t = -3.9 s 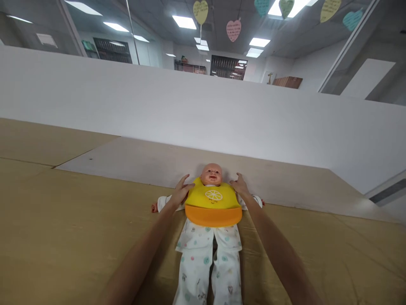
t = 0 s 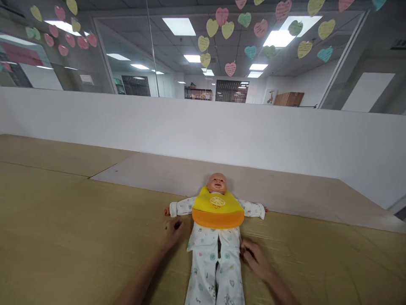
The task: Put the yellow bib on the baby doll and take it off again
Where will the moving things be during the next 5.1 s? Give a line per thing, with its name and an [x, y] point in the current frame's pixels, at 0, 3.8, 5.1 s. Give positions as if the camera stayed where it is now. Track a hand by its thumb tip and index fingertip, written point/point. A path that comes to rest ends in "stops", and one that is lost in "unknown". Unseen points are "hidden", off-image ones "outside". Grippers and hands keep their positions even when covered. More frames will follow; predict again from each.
right hand: [243, 253]/[244, 258] [266, 209]/[267, 216] [268, 208]/[269, 214]

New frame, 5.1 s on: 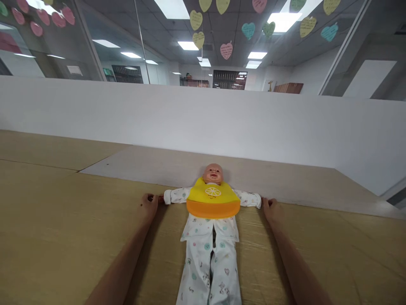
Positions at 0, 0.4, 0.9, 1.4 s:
yellow bib with orange pocket: [213, 199] [213, 199] [213, 205] [214, 209]
left hand: [156, 196]/[155, 197] [180, 179]/[180, 177] [204, 172]/[207, 176] [207, 173]/[212, 178]
right hand: [265, 198]/[265, 204] [239, 179]/[238, 180] unknown

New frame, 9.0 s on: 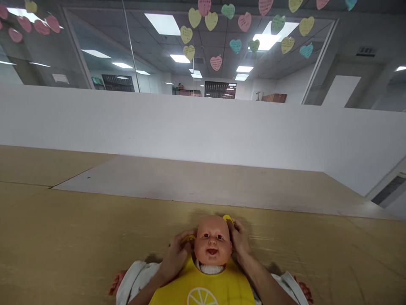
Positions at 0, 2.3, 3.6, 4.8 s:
yellow bib with orange pocket: [203, 292] [326, 247] [308, 238] [307, 235]
left hand: [189, 244]/[194, 234] [177, 246]/[195, 231] [182, 245]/[195, 229] [184, 243]/[193, 229]
right hand: [227, 219]/[224, 222] [326, 214]/[327, 218] [305, 198]/[315, 191] [292, 226]/[289, 221]

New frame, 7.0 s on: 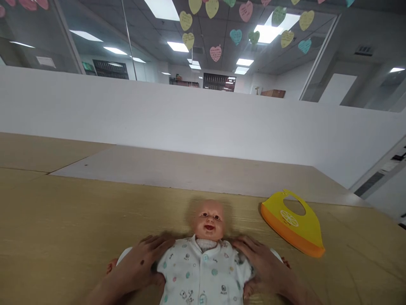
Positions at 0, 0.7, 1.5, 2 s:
baby doll in white pajamas: [203, 275] [204, 269] [204, 251] [204, 236]
left hand: [166, 280]/[176, 244] [172, 256]/[175, 240] [175, 226]/[180, 215] [179, 211]/[181, 203]

